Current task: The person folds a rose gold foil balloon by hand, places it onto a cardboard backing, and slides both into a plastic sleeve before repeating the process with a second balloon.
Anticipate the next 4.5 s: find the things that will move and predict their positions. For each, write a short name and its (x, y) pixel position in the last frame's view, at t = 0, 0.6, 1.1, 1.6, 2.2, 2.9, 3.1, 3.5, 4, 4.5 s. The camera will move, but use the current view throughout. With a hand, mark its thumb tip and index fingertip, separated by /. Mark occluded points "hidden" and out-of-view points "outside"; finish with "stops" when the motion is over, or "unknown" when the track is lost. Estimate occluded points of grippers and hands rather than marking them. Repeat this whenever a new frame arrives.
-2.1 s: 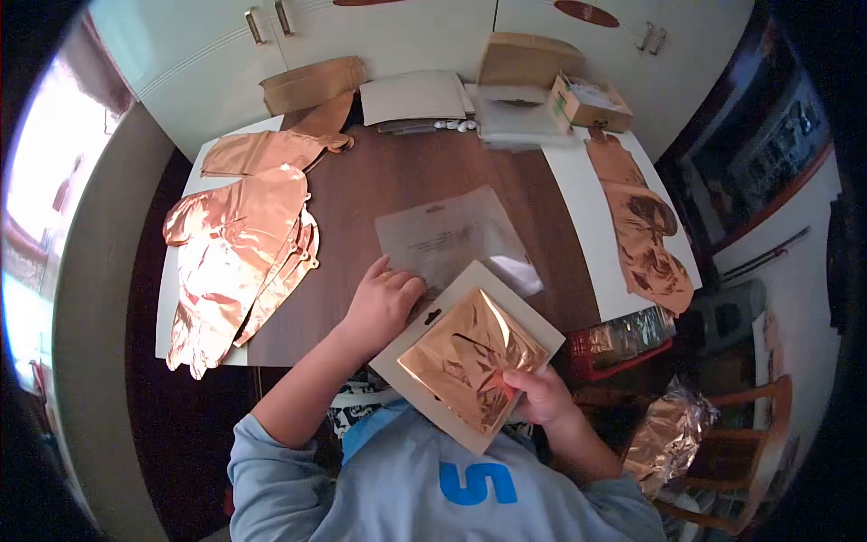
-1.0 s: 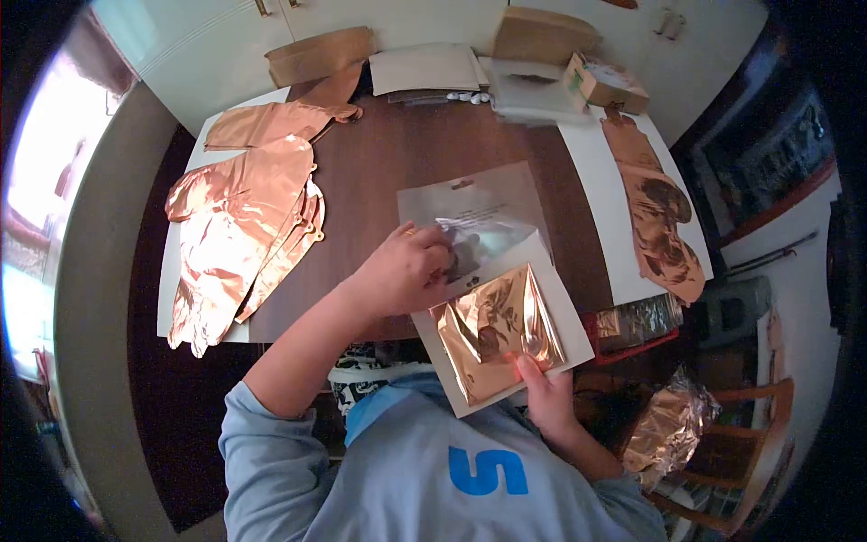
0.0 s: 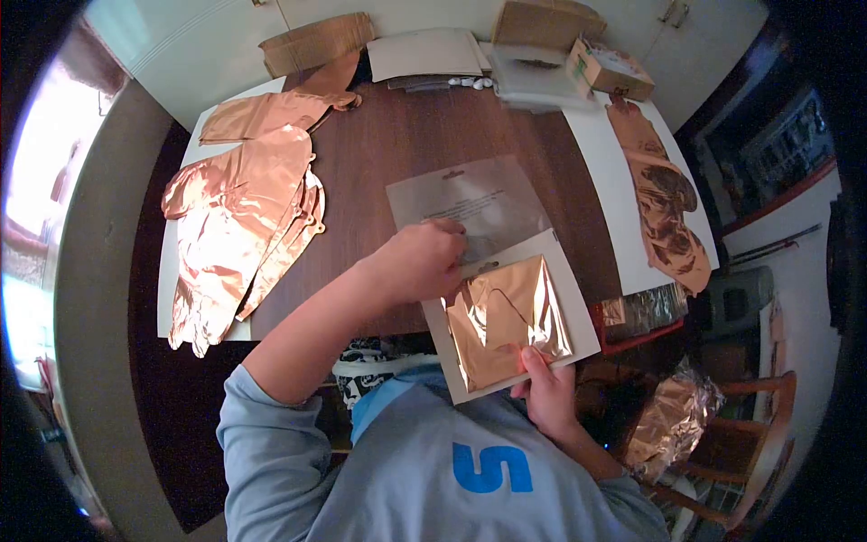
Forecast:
folded rose gold foil balloon: (507, 322) (489, 309) (477, 316) (456, 343) (454, 387) (449, 316) (454, 316) (456, 305) (451, 284) (447, 270)
cardboard backing: (509, 317) (494, 304) (477, 307) (459, 334) (455, 380) (452, 316) (457, 315) (457, 300) (454, 278) (449, 265)
clear plastic sleeve: (469, 220) (469, 207) (461, 201) (440, 277) (452, 342) (450, 308) (456, 310) (456, 299) (453, 278) (448, 265)
left hand: (453, 272)/(446, 263) (471, 276)/(475, 255) (414, 257)/(414, 242) (424, 362)/(434, 346) (393, 361)/(395, 329) (419, 398)/(368, 319) (422, 393)/(384, 325) (429, 376)/(395, 322) (417, 358)/(376, 298) (410, 337)/(412, 290)
right hand: (525, 351)/(521, 359) (507, 337)/(497, 332) (499, 347)/(491, 337) (489, 377)/(479, 361) (530, 341)/(520, 336) (504, 375)/(535, 303) (501, 383)/(531, 309) (510, 355)/(534, 307) (524, 329)/(533, 295) (516, 322)/(526, 288)

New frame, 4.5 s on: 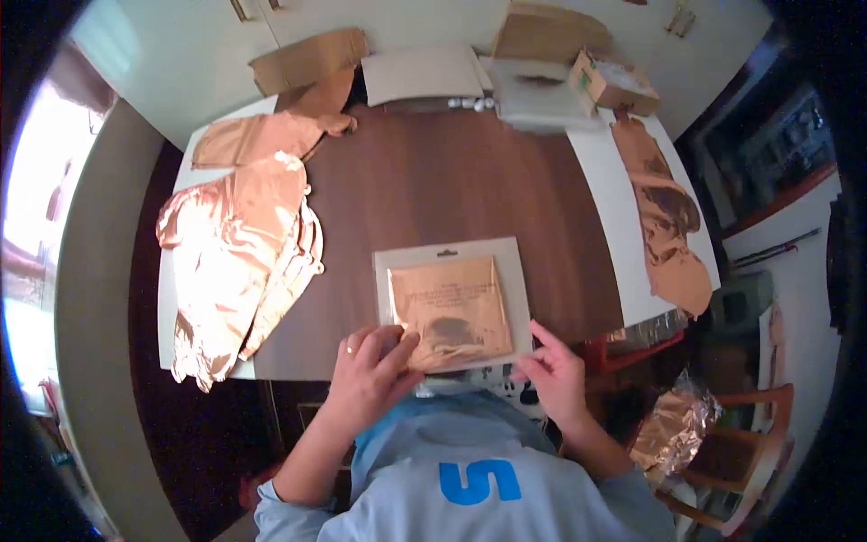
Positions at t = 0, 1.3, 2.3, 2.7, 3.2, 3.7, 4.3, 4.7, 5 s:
folded rose gold foil balloon: (450, 312) (438, 298) (436, 293) (432, 290) (434, 295) stops
cardboard backing: (452, 306) (440, 295) (438, 290) (437, 288) (439, 292) stops
clear plastic sleeve: (451, 306) (438, 295) (437, 290) (436, 287) (438, 292) stops
thin adhesive liner strip: hidden (466, 218) hidden hidden hidden hidden (495, 405) hidden hidden
left hand: (414, 379)/(415, 336) (445, 369)/(453, 339) (451, 364)/(455, 346) (473, 376)/(489, 345) (474, 386)/(494, 352) (474, 389)/(493, 355) (478, 390)/(492, 356) (390, 405)/(391, 402) (322, 440)/(328, 444)
right hand: (519, 360)/(529, 325) (492, 230)/(496, 223) (514, 335)/(516, 315) (525, 356)/(530, 340) (529, 359)/(534, 346) (531, 376)/(540, 369) (507, 428)/(515, 418) (507, 376)/(512, 366) (505, 377)/(511, 369)

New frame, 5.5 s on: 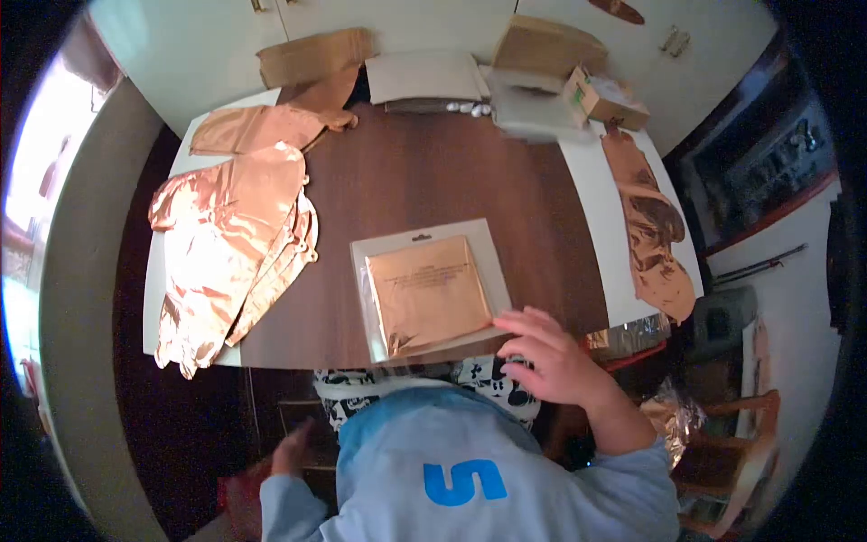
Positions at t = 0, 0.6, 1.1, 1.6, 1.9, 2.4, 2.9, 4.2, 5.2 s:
folded rose gold foil balloon: (428, 293) (428, 295) (428, 295) (434, 305) (428, 291) (423, 339) (598, 417) hidden hidden
cardboard backing: (432, 289) (432, 291) (432, 291) (438, 301) (430, 286) (427, 335) (593, 414) hidden hidden
clear plastic sleeve: (431, 289) (430, 291) (430, 291) (436, 301) (429, 286) (427, 335) (593, 414) hidden hidden
rose gold letter A balloon: (228, 241) (228, 241) (228, 241) (228, 241) (228, 241) (228, 241) (228, 241) (222, 223) (343, 241)
left hand: (295, 418)/(302, 421) (278, 432)/(285, 431) (315, 408)/(305, 408) (387, 365)/(376, 364) (367, 339)/(354, 315) (392, 392)/(406, 368) (430, 430)/(453, 418) (193, 278)/(192, 284) (208, 204)/(194, 196)
right hand: (507, 372)/(506, 356) (519, 367)/(515, 344) (511, 371)/(501, 330) (508, 348)/(516, 342) (499, 329)/(512, 308) (543, 368)/(551, 348) (629, 409)/(629, 398) (230, 281)/(213, 261) (490, 278)/(475, 266)

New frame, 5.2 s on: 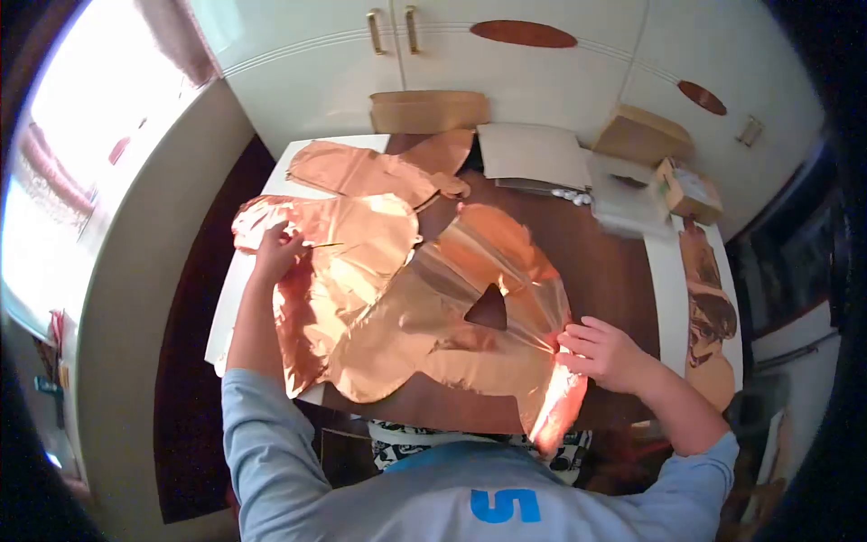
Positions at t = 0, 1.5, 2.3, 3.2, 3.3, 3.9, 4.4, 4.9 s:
rose gold letter A balloon: (454, 318) (621, 313) (621, 313) (487, 334) (479, 330) (464, 324) stops
rose gold lobed foil balloon: (707, 318) (709, 312) (797, 404) (567, 332) (552, 332) (557, 319) (550, 304) (550, 304)
left hand: (303, 237)/(287, 223) (540, 324)/(551, 300) (692, 341)/(696, 294) (475, 361)/(476, 325) (478, 363)/(481, 330) (455, 195)/(460, 187) (445, 175)/(441, 180) (439, 172)/(438, 169)
right hand: (573, 368)/(563, 357) (693, 276)/(696, 283) (802, 362)/(798, 362) (528, 239)/(534, 241) (520, 239)/(527, 241) (540, 284)/(543, 250) (479, 196)/(475, 190) (459, 194)/(460, 189)

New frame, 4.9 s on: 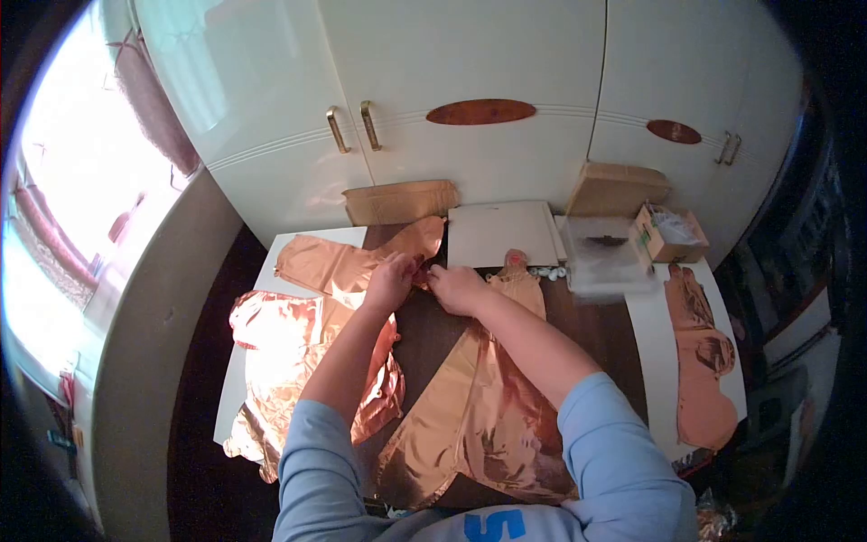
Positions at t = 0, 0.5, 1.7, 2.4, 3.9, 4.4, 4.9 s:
rose gold foil letter balloon: (359, 266) (359, 266) (379, 259) (234, 172) (538, 414) (527, 417) (535, 414)
left hand: (413, 268)/(411, 266) (412, 278)/(418, 270) (383, 246)/(381, 244) (202, 144)/(202, 142) (493, 462)/(498, 426) (472, 433)/(472, 420) (521, 417)/(523, 387)
right hand: (435, 287)/(436, 280) (431, 272)/(434, 271) (427, 273)/(420, 251) (403, 284)/(408, 264) (575, 490)/(574, 477) (559, 494)/(559, 479) (593, 454)/(597, 419)

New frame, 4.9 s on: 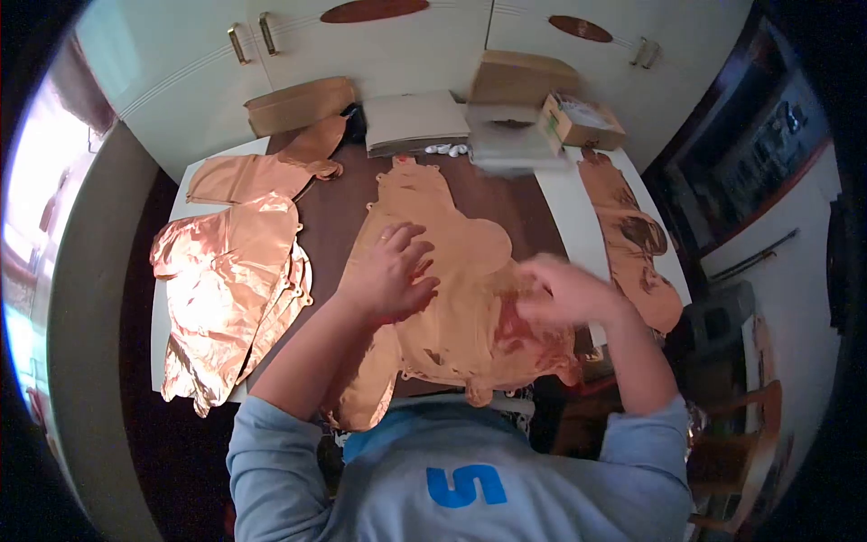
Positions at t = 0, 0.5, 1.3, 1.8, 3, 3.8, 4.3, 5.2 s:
rose gold letter A balloon: (373, 339) (373, 339) (373, 339) (373, 339) (373, 339) (373, 339) (373, 339) (504, 296)
left hand: (432, 282)/(428, 249) (438, 290)/(434, 252) (439, 289)/(435, 246) (443, 304)/(449, 262) (447, 317)/(451, 278) (444, 312)/(447, 274) (447, 311)/(445, 271) (461, 325)/(460, 274)
right hand: (520, 316)/(518, 281) (489, 239)/(499, 235) (460, 258)/(454, 228) (460, 266)/(454, 227) (533, 357)/(533, 359) (497, 346)/(492, 315) (483, 359)/(480, 316) (557, 329)/(573, 323)

